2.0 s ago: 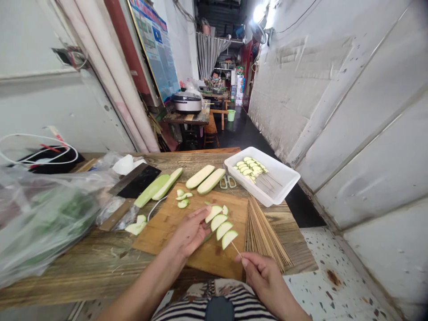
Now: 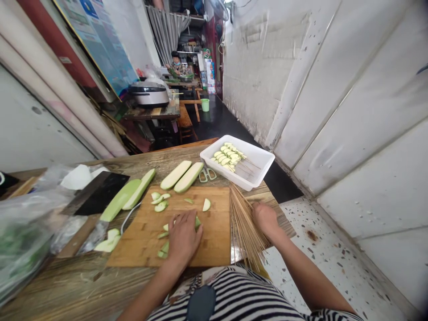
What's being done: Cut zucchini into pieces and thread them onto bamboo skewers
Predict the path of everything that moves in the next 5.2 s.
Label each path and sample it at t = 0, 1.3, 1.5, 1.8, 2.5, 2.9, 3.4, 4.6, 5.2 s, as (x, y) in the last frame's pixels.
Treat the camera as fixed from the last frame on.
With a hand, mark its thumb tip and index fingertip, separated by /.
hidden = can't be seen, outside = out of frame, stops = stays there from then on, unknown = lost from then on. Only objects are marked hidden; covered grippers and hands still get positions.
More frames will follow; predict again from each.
bamboo skewer: hidden (228, 217) (228, 218) (227, 218) (228, 215) (228, 210) (204, 228) stops
half-moon zucchini slice: hidden (195, 215) (196, 214) (196, 212) (198, 210) (196, 203) (181, 203) (185, 206) (185, 206)
left hand: (199, 224)/(197, 211) (197, 218)/(192, 208) (198, 218)/(196, 206) (196, 219)/(194, 208) (198, 216)/(198, 210) (198, 209)/(198, 196) (177, 201)/(188, 198) (181, 204)/(190, 197) (182, 203)/(189, 195)

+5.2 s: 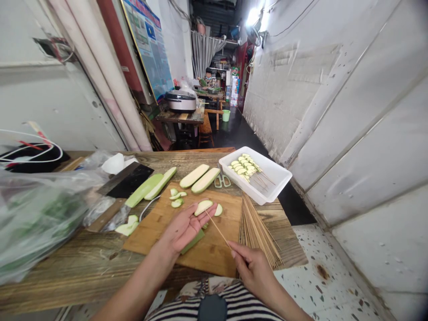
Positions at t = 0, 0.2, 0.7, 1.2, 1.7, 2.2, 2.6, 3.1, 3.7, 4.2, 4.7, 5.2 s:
bamboo skewer: (219, 231) (219, 231) (220, 231) (222, 231) (222, 231) (222, 231) (224, 230) (228, 223) (232, 222) (225, 230) (217, 227) (213, 230)
half-moon zucchini slice: (203, 207) (203, 207) (205, 208) (209, 208) (211, 210) (211, 210) (219, 217) (230, 226) (239, 235) (231, 240) (227, 242) (223, 244)
half-moon zucchini slice: hidden hidden hidden hidden hidden hidden hidden (203, 220) (203, 219) (199, 211) (199, 210) (197, 206)
left hand: (200, 204)/(207, 198) (201, 202)/(208, 198) (205, 202)/(208, 199) (208, 203)/(211, 201) (209, 206)/(212, 202) (210, 205)/(213, 203) (218, 211)/(221, 208) (230, 220)/(236, 218) (207, 224)/(200, 219) (202, 217)/(199, 203) (198, 212)/(203, 200) (197, 203)/(198, 200)
right hand: (233, 253)/(221, 242) (233, 253)/(221, 243) (233, 251)/(222, 252) (232, 249)/(221, 246) (232, 249)/(221, 245) (232, 250)/(220, 244) (232, 245)/(221, 246) (233, 235)/(227, 243) (242, 242)/(236, 250) (235, 248)/(230, 257) (233, 248)/(226, 259) (228, 251)/(222, 262)

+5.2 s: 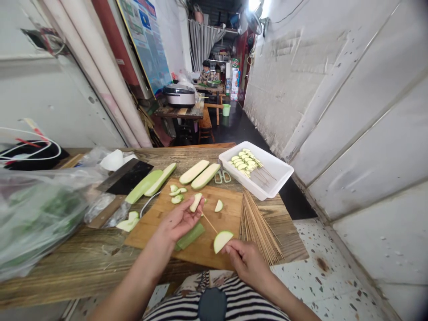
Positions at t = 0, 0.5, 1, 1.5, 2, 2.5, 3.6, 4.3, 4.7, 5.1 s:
bamboo skewer: (213, 226) (215, 225) (215, 226) (216, 227) (219, 223) (220, 223) (222, 224) (216, 226) stops
half-moon zucchini slice: (196, 202) (197, 203) (199, 204) (202, 208) (209, 204) (211, 203) (214, 204) (206, 206) (207, 206) (207, 210)
left hand: (196, 199)/(198, 196) (197, 201)/(197, 197) (199, 201)/(200, 197) (202, 203)/(202, 199) (206, 201)/(209, 197) (208, 201)/(209, 199) (211, 203)/(213, 199) (201, 198)/(210, 187) (202, 199)/(212, 190) (205, 204)/(215, 195)

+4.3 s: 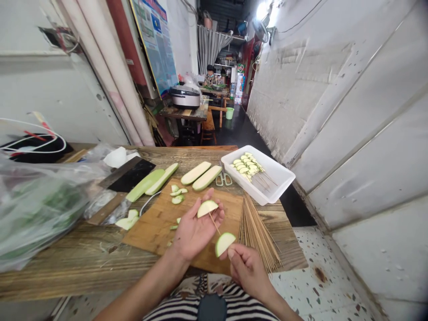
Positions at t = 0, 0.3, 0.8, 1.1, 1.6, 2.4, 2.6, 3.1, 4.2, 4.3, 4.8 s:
bamboo skewer: (217, 228) (217, 229) (217, 231) (220, 231) (220, 231) (236, 221) (236, 219) (226, 226) (216, 227) stops
half-moon zucchini slice: (225, 243) (225, 243) (224, 245) (226, 242) (227, 242) (242, 235) (241, 234) (233, 240) (228, 246) stops
half-moon zucchini slice: (207, 208) (208, 208) (208, 212) (215, 217) (216, 218) (237, 222) (236, 222) (227, 228) (221, 234) stops
half-moon zucchini slice: hidden hidden (199, 210) (199, 210) (199, 210) (199, 210) (202, 210) (209, 201) (210, 205) (210, 205) (213, 207)
left hand: (203, 199)/(211, 189) (204, 201)/(214, 191) (207, 206)/(216, 197) (211, 210)/(223, 203) (212, 210)/(223, 208) (203, 212)/(193, 209) (207, 215)/(197, 210) (208, 200)/(210, 193) (206, 201)/(209, 199) (206, 201)/(209, 199) (209, 202)/(213, 200)
right hand: (229, 248)/(221, 263) (229, 249)/(221, 263) (228, 253)/(222, 268) (230, 252)/(224, 265) (231, 250)/(224, 263) (245, 244)/(237, 251) (244, 244)/(237, 250) (239, 248)/(232, 257) (234, 254)/(227, 265) stops

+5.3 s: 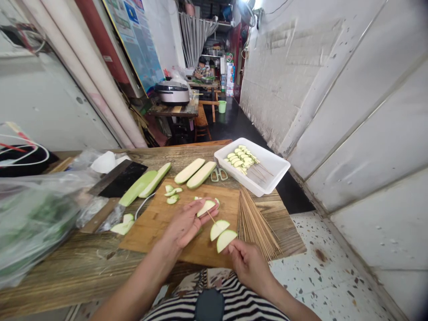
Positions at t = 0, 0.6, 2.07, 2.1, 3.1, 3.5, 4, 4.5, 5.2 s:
bamboo skewer: (215, 224) (216, 224) (228, 217) (230, 216) (230, 221) (219, 228) (235, 217) (217, 230) (217, 231)
half-moon zucchini slice: (226, 240) (225, 239) (233, 227) (235, 226) (235, 231) (225, 238) (241, 227) (224, 240) (224, 241)
half-moon zucchini slice: (219, 229) (218, 228) (228, 216) (230, 215) (229, 221) (218, 228) (235, 215) (217, 230) (217, 231)
half-moon zucchini slice: (205, 208) (207, 209) (224, 207) (225, 206) (224, 211) (211, 218) (229, 205) (208, 219) (209, 221)
half-moon zucchini slice: hidden hidden (196, 225) (196, 225) (199, 215) (190, 207) (195, 203) (195, 202) (198, 204)
left hand: (207, 201)/(211, 201) (208, 202)/(212, 201) (189, 202)/(187, 197) (188, 204)/(186, 198) (203, 222)/(200, 206) (190, 209)/(193, 201) (195, 201)/(196, 193) (192, 200)/(198, 194) (195, 202)/(202, 196)
right hand: (231, 247)/(226, 258) (230, 245)/(224, 256) (237, 235)/(230, 243) (238, 235)/(231, 242) (238, 238)/(233, 247) (230, 244)/(226, 256) (243, 235)/(238, 244) (229, 247)/(226, 259) (230, 248)/(226, 259)

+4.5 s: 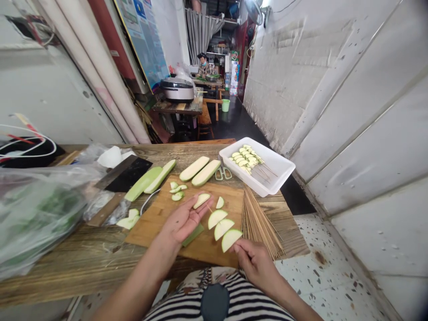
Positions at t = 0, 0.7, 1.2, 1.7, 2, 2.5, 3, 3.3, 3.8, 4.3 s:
bamboo skewer: (223, 228) (223, 229) (243, 218) (250, 216) (250, 216) (244, 216) (227, 224) stops
half-moon zucchini slice: (231, 239) (231, 240) (248, 228) (255, 227) (255, 226) (249, 226) (234, 234) stops
half-moon zucchini slice: (223, 228) (223, 229) (242, 217) (249, 215) (249, 215) (244, 217) (227, 224) stops
half-moon zucchini slice: (217, 218) (217, 219) (237, 207) (244, 206) (245, 206) (239, 207) (222, 215) stops
half-moon zucchini slice: (201, 200) (204, 202) (207, 212) (202, 211) (200, 211) hidden hidden hidden hidden hidden
small half-moon zucchini slice: (220, 202) (220, 202) (220, 202) (223, 203) (221, 201) (218, 199) (209, 198) (212, 199) stops
left hand: (199, 198)/(204, 192) (202, 200)/(208, 194) (207, 206)/(211, 202) (223, 208)/(225, 203) (224, 206)/(226, 205) (217, 199)/(219, 197) (208, 199)/(209, 197) stops
right hand: (236, 246)/(232, 257) (236, 247)/(232, 257) (251, 237)/(246, 246) (257, 234)/(252, 242) (257, 234)/(253, 242) (251, 235)/(249, 243) (239, 241)/(236, 252) stops

